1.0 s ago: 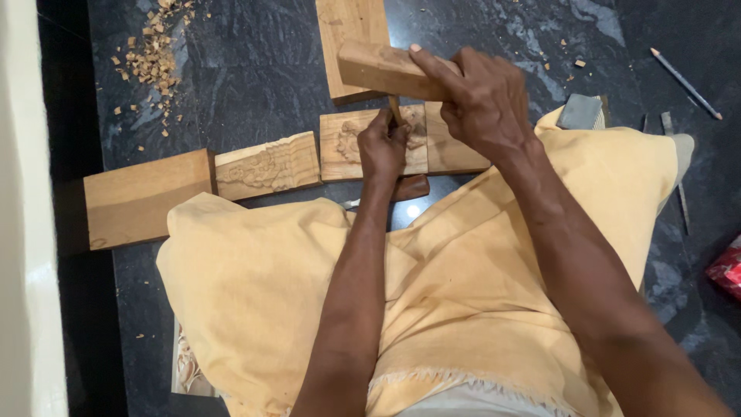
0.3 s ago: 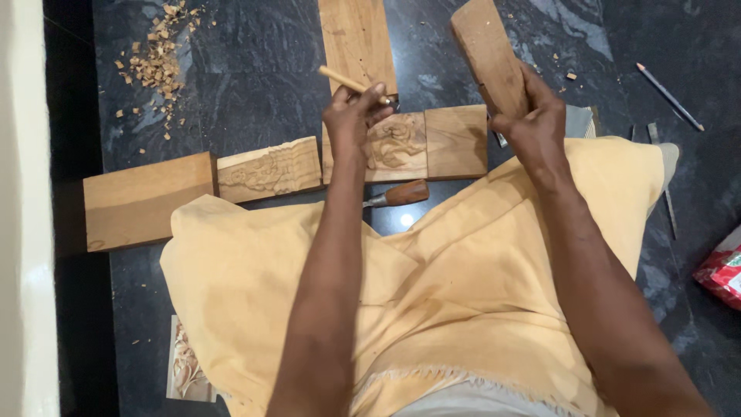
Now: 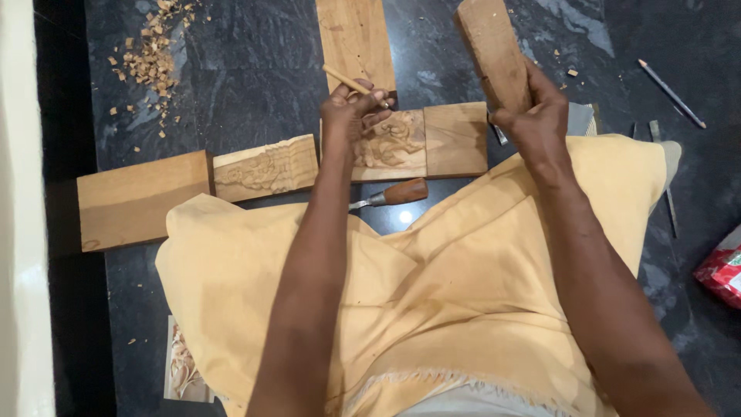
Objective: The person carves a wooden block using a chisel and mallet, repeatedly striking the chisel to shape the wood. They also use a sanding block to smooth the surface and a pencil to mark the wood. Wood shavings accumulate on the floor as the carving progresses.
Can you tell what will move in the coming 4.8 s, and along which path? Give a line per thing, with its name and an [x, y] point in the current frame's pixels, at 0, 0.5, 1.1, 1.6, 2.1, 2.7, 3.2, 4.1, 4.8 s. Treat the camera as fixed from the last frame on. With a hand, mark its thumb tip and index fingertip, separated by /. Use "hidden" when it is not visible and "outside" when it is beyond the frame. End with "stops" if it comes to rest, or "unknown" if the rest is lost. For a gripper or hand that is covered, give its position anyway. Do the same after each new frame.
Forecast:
wooden block mallet: [497, 59] [484, 63] [486, 64] [486, 66] [484, 64] [481, 66] [478, 69] [454, 70] [335, 93]
thin wooden-handled chisel: [358, 88] [358, 99] [368, 93] [365, 97] [371, 120] [370, 133] stops
left hand: [379, 93]/[371, 85] [372, 99]/[370, 94] [385, 101]/[383, 98] [381, 100]/[380, 97] [387, 128]/[384, 117] [389, 136]/[382, 127] stops
right hand: [494, 113]/[511, 53] [486, 119]/[500, 65] [489, 117]/[505, 65] [489, 118]/[503, 66] [487, 117]/[503, 64] [482, 118]/[500, 63] [480, 120]/[495, 65] [465, 122]/[477, 61] [364, 89]/[323, 73]

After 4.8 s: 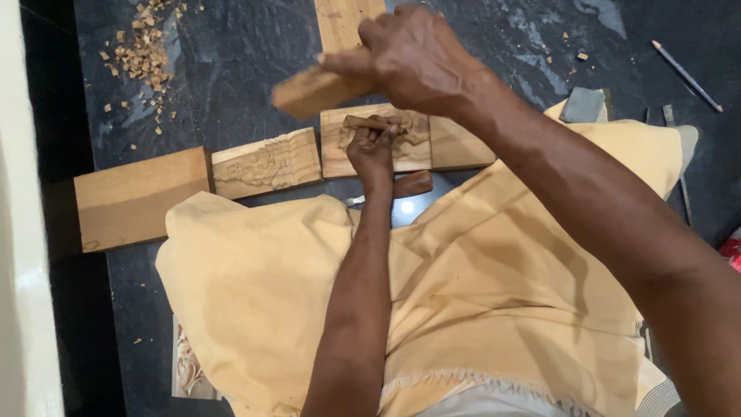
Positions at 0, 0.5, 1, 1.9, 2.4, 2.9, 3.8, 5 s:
wooden block mallet: [336, 83] [358, 90] [433, 59] [410, 68] [415, 49] [415, 78] [497, 43] [431, 77]
thin wooden-handled chisel: [374, 125] [384, 121] [376, 120] [394, 111] [400, 110] [398, 111] [375, 120] [391, 109]
left hand: [396, 126]/[385, 117] [403, 127]/[396, 122] [395, 124]/[389, 120] [402, 122]/[400, 114] [403, 124]/[403, 112] [402, 125]/[403, 114] [391, 123]/[387, 117] [406, 121]/[403, 116]
right hand: [365, 78]/[322, 62] [375, 76]/[339, 73] [462, 102]/[461, 37] [458, 90]/[433, 43] [467, 84]/[450, 32] [458, 91]/[427, 46] [514, 87]/[535, 19] [473, 108]/[460, 54]

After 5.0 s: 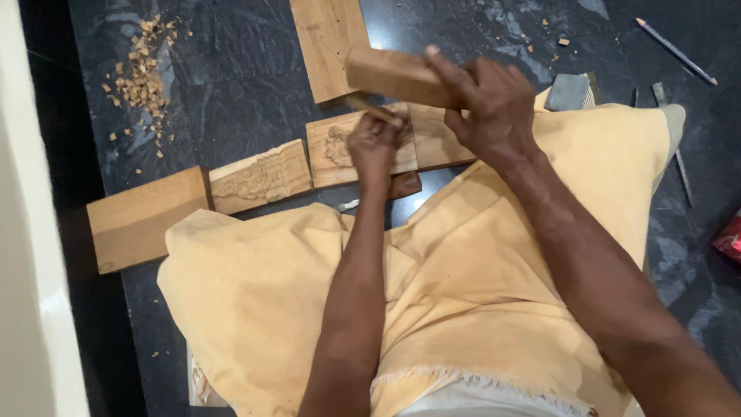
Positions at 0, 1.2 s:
thin wooden-handled chisel: [377, 112] [394, 109]

